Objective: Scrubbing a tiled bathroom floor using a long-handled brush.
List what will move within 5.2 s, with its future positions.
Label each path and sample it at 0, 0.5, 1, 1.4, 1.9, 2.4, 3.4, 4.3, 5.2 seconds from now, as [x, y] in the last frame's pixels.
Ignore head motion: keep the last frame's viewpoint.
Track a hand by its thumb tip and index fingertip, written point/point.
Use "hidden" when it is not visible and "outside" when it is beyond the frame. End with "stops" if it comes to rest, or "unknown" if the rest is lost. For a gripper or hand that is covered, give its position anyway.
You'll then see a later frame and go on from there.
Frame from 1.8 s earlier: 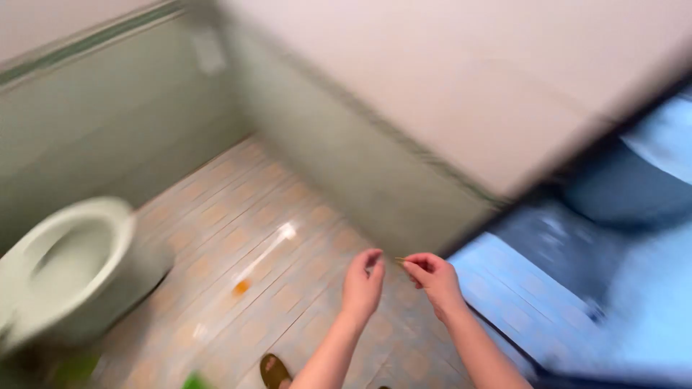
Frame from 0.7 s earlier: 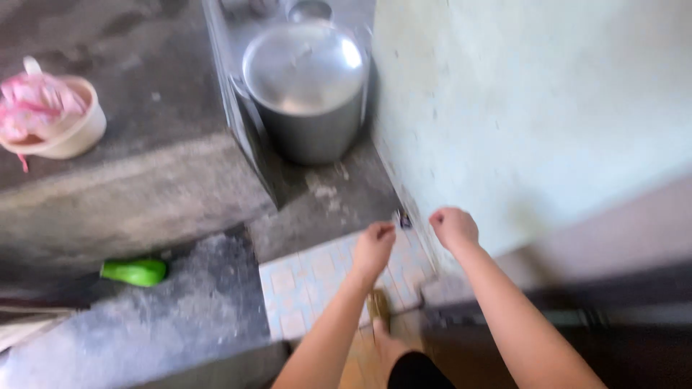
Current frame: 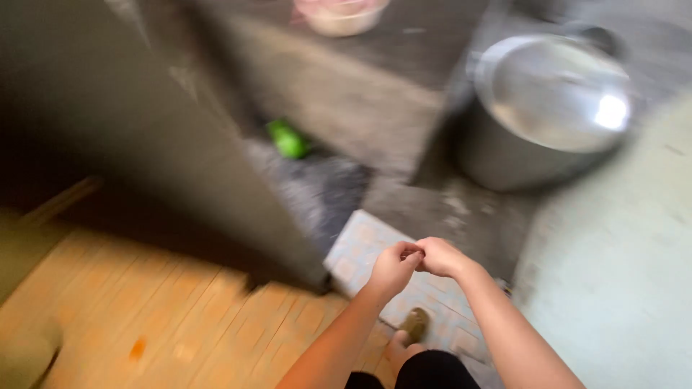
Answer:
left hand: [418, 255]/[419, 251] outside outside outside outside outside outside outside outside
right hand: [417, 262]/[421, 261] outside outside outside outside outside outside outside outside

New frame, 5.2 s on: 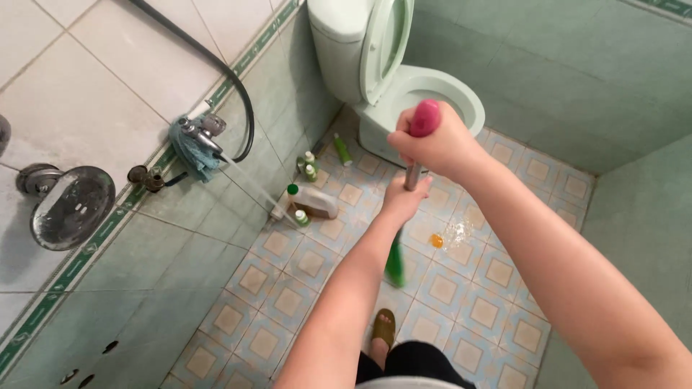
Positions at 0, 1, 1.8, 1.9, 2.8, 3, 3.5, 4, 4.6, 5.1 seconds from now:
green floor brush with long metal handle and pink grip: [410, 186] [288, 160] [520, 241] [556, 272] [624, 303] [577, 252] [565, 360] outside outside [661, 182]
chrome faucet lever: [196, 113] [189, 133] hidden hidden hidden hidden hidden hidden hidden hidden
left hand: [429, 182]/[422, 193] [223, 136]/[214, 136] [524, 255]/[516, 249] [541, 289]/[538, 285] [582, 350]/[581, 348] [539, 276]/[540, 280] [523, 365]/[521, 362] outside [645, 290]/[657, 299] [618, 216]/[628, 222]
right hand: [393, 141]/[407, 150] [250, 106]/[265, 110] [664, 235]/[648, 241] outside outside [676, 303]/[664, 299] outside outside outside outside

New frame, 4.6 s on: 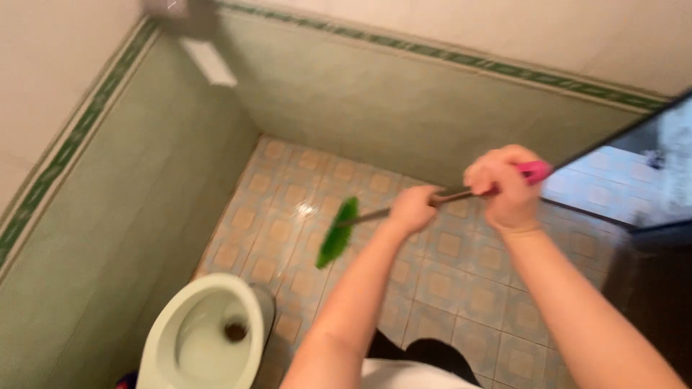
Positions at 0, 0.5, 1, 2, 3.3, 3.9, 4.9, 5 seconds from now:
green floor brush with long metal handle and pink grip: [426, 202] [334, 197] [376, 162] [296, 139] [110, 214] outside outside outside
left hand: [434, 208]/[440, 198] [348, 197]/[351, 189] [396, 174]/[393, 172] [318, 144]/[313, 142] [163, 225]/[164, 215] [62, 191]/[38, 183] [34, 236]/[16, 227] outside
right hand: [493, 163]/[497, 176] [366, 167]/[365, 175] [412, 125]/[417, 138] [322, 89]/[329, 102] [76, 162]/[70, 164] outside outside outside

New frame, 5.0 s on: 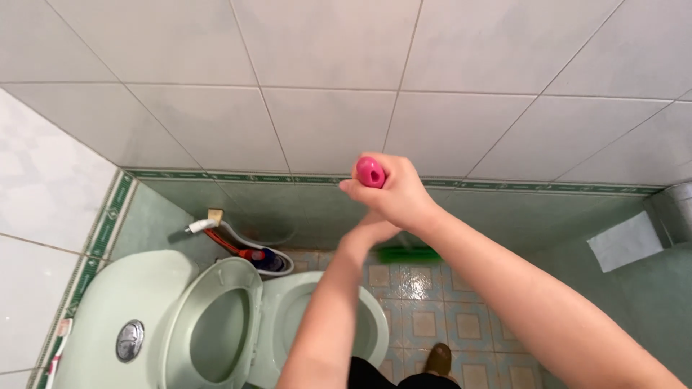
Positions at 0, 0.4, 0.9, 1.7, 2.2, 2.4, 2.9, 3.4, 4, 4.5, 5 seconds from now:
green floor brush with long metal handle and pink grip: [387, 217] [317, 217] [408, 235] [329, 216] [412, 236] [377, 227] [430, 244] [426, 242] [408, 249] [505, 319] outside
left hand: [417, 212]/[410, 186] [336, 212]/[335, 204] [440, 229]/[442, 212] [351, 214]/[352, 203] [432, 244]/[437, 227] [396, 237]/[390, 239] [444, 234]/[437, 218] [439, 237]/[439, 229] [420, 246]/[415, 247] [521, 306]/[521, 293] outside
right hand: [343, 188]/[362, 190] [302, 183]/[316, 192] [373, 206]/[388, 207] [314, 178]/[328, 186] [375, 190]/[392, 195] [385, 164]/[397, 173] [412, 203]/[422, 208] [435, 211]/[448, 219] [412, 195]/[430, 205] [496, 292]/[517, 294] outside

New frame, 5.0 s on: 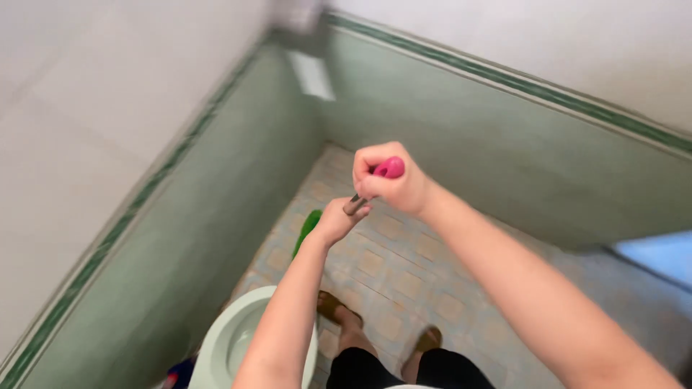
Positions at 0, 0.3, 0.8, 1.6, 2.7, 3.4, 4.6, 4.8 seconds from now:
green floor brush with long metal handle and pink grip: [347, 211] [563, 248] [609, 248] [552, 183] [524, 211] outside outside outside
left hand: [369, 209]/[366, 207] [561, 253]/[561, 251] [597, 259]/[607, 250] [527, 196]/[536, 189] [503, 222]/[508, 220] outside [662, 302]/[652, 294] [625, 286]/[618, 279]
right hand: [364, 183]/[373, 183] [626, 233]/[645, 238] [660, 212]/[675, 224] [651, 169]/[652, 182] [614, 233]/[607, 240] outside outside outside

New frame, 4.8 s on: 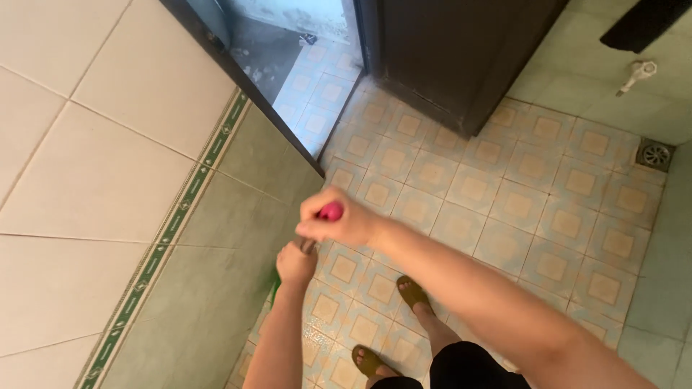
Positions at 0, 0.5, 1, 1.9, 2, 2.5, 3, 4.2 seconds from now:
green floor brush with long metal handle and pink grip: [305, 249] [395, 134] [267, 285] outside outside outside outside outside
left hand: [312, 245]/[308, 246] [415, 130]/[413, 119] [285, 269]/[283, 266] outside outside outside outside outside
right hand: [300, 229]/[319, 233] [419, 95]/[431, 101] [265, 263]/[268, 264] outside outside outside outside outside

